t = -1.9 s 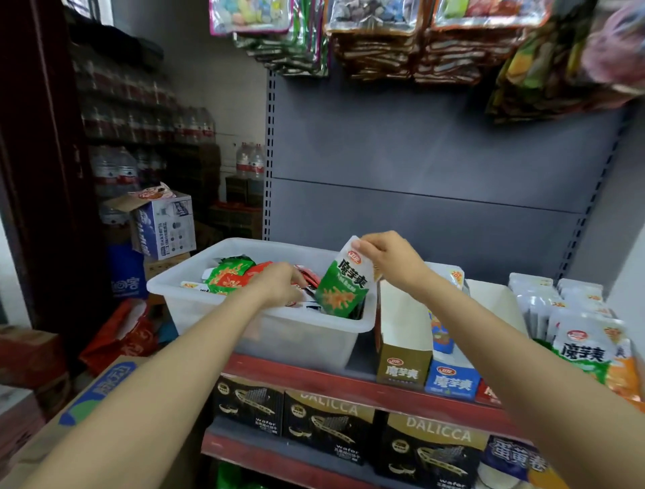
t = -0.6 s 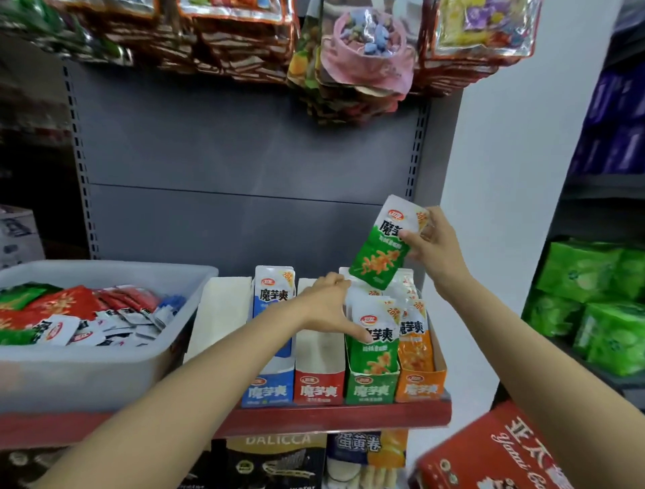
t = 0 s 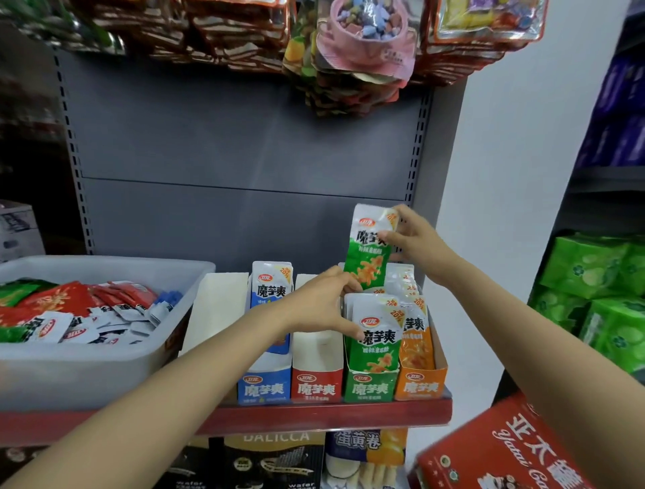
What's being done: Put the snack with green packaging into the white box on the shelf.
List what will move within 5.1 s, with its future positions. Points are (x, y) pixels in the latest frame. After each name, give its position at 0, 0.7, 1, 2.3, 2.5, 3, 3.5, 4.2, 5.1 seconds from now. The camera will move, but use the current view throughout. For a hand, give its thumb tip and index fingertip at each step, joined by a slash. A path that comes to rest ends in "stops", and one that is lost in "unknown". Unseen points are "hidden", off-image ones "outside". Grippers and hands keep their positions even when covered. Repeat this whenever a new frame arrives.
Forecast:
green and white snack packet: (371, 247) (351, 279) (351, 279) (351, 279) (351, 279) hidden hidden hidden hidden
green and white snack packet: (17, 292) (17, 292) (17, 292) (53, 258) (112, 238) (329, 231) (360, 250) (351, 273) (351, 273)
left hand: (367, 332)/(363, 287) (324, 314)/(324, 268) (132, 289)/(139, 284) (1, 239)/(11, 248) (80, 236)/(65, 218) (312, 237)/(310, 222) (338, 259)/(338, 247) (320, 250)/(323, 237) outside
right hand: (380, 230)/(383, 225) (334, 247)/(327, 240) (179, 263)/(172, 254) (72, 251)/(80, 257) (132, 235)/(135, 239) (341, 237)/(347, 213) (367, 262)/(372, 244) (349, 247)/(342, 233) (20, 320)/(58, 280)

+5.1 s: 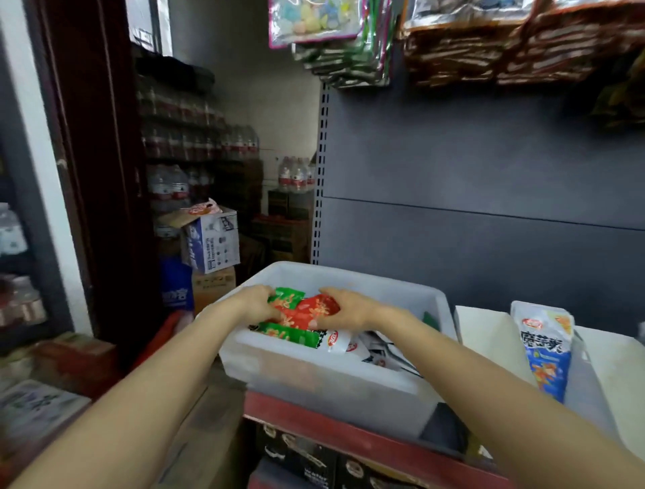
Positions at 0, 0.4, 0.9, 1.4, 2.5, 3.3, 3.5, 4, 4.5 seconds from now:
green and white snack packet: (284, 299) (286, 300) (303, 282) (410, 258) outside outside outside stops
left hand: (285, 315)/(274, 291) (283, 311)/(276, 279) (300, 271)/(297, 267) (370, 249)/(360, 243) outside outside outside (352, 298)/(357, 294) (284, 330)/(284, 326)
right hand: (308, 323)/(319, 289) (305, 328)/(312, 298) (318, 326)/(317, 295) (438, 269)/(436, 269) outside outside outside (393, 317)/(386, 302) (305, 335)/(313, 333)

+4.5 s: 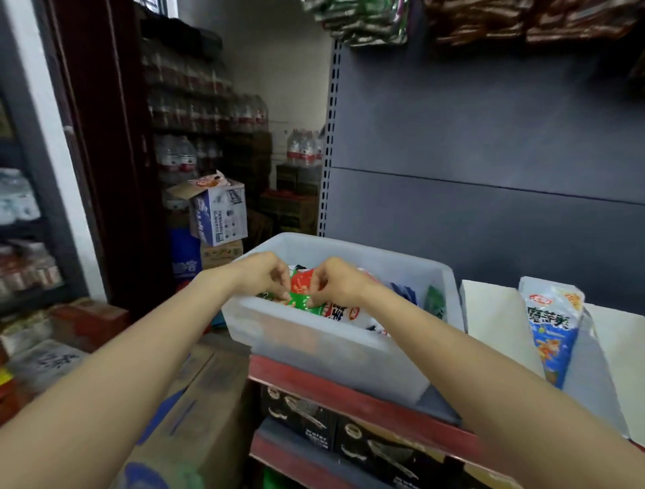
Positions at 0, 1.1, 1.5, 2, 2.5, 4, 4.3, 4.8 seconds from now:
green and white snack packet: (310, 305) (582, 249) outside outside outside outside hidden hidden
green and white snack packet: hidden (300, 303) (300, 303) (300, 303) (300, 303) (300, 303) (300, 303) (301, 283)
left hand: (287, 298)/(288, 295) (563, 260)/(542, 216) outside outside outside (396, 274)/(397, 262) (303, 294)/(307, 281) (306, 275)/(298, 270)
right hand: (308, 304)/(315, 301) (617, 283)/(628, 238) outside outside outside (438, 287)/(430, 268) (320, 306)/(327, 275) (334, 295)/(328, 271)

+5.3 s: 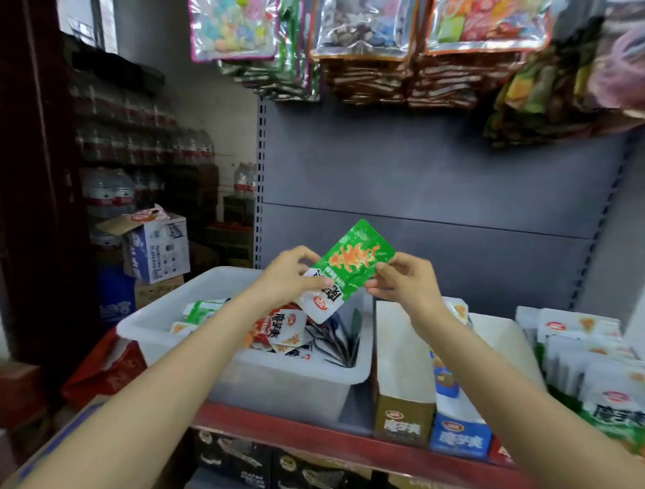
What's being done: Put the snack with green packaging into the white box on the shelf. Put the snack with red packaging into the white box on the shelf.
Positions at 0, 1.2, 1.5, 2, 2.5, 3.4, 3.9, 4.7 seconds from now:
green and white snack packet: (345, 270) (586, 313) (584, 322) (582, 339) (598, 335) hidden hidden hidden
green and white snack packet: (205, 312) (205, 312) (205, 312) (205, 312) (205, 312) (208, 311) (265, 278) (512, 291)
left hand: (332, 282)/(322, 267) (585, 296)/(590, 279) (554, 292)/(569, 289) (552, 308)/(555, 296) (356, 294)/(360, 286) (196, 293)/(205, 294) (254, 234)/(258, 236) (508, 306)/(478, 261)
right hand: (378, 267)/(376, 273) (597, 301)/(596, 267) (592, 308)/(585, 290) (587, 315)/(575, 305) (393, 307)/(384, 300) (239, 323)/(245, 302) (280, 269)/(275, 261) (533, 282)/(539, 257)

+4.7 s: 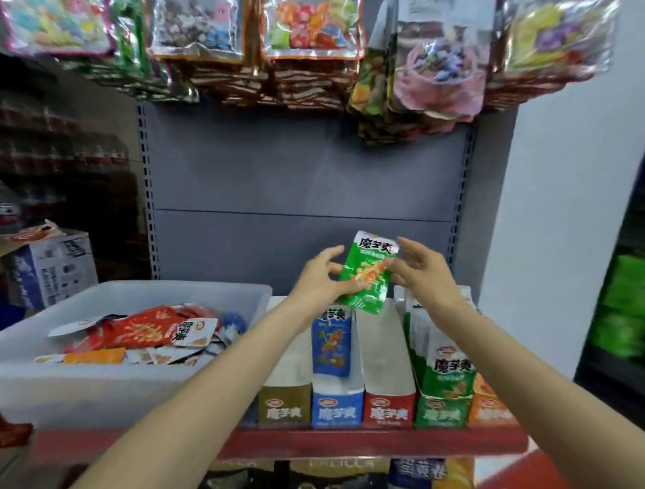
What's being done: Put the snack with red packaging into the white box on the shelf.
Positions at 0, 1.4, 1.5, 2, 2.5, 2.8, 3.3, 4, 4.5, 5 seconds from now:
green and white snack packet: (368, 272) (434, 288) (434, 294) (428, 303) stops
red and white snack packet: (164, 332) (164, 332) (164, 332) (164, 332) (164, 332) (157, 329) (161, 311) (318, 270) (387, 282) (375, 329)
left hand: (365, 286)/(346, 248) (422, 280)/(425, 264) (421, 286)/(427, 271) (395, 274)/(398, 263) (183, 297)/(191, 292) (141, 329)/(141, 310) (140, 318)/(125, 308) (305, 289)/(294, 286) (339, 292)/(340, 265) (333, 297)/(342, 278)
right hand: (386, 262)/(394, 240) (441, 282)/(455, 276) (441, 290)/(452, 284) (423, 273)/(422, 264) (224, 305)/(222, 290) (161, 344)/(166, 314) (181, 311)/(184, 295) (333, 244)/(333, 239) (385, 250)/(386, 248) (378, 281)/(368, 280)

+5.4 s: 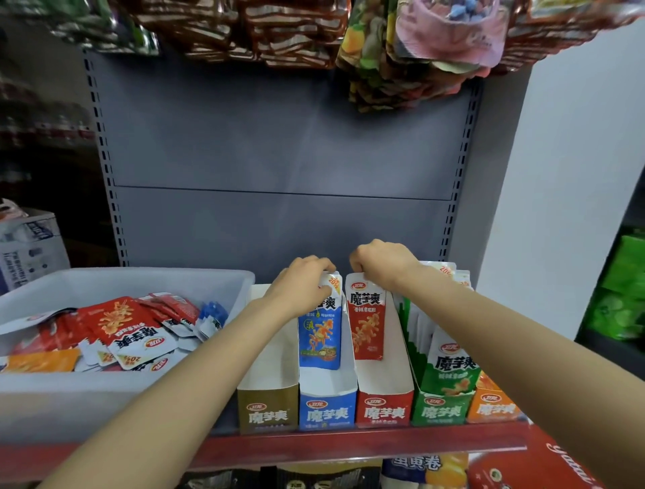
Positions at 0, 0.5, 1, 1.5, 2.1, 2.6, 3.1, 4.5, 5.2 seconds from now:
red and white snack packet: (126, 329) (126, 329) (126, 329) (130, 332) (128, 291) (179, 257) (364, 254) (366, 324) (366, 324)
red and white snack packet: hidden hidden hidden hidden hidden hidden (139, 315) (139, 315) (108, 316)
left hand: (327, 283)/(333, 263) (254, 272)/(261, 267) (132, 333)/(126, 302) (138, 331)/(123, 302) (115, 284)/(112, 277) (146, 275)/(143, 281) (301, 277)/(305, 262) (253, 281)/(258, 271) (120, 327)/(128, 301)
right hand: (369, 267)/(360, 268) (279, 270)/(273, 270) (143, 335)/(154, 306) (157, 327)/(172, 313) (146, 274)/(140, 279) (223, 252)/(227, 248) (383, 223)/(388, 227) (284, 269)/(274, 268) (139, 325)/(149, 320)

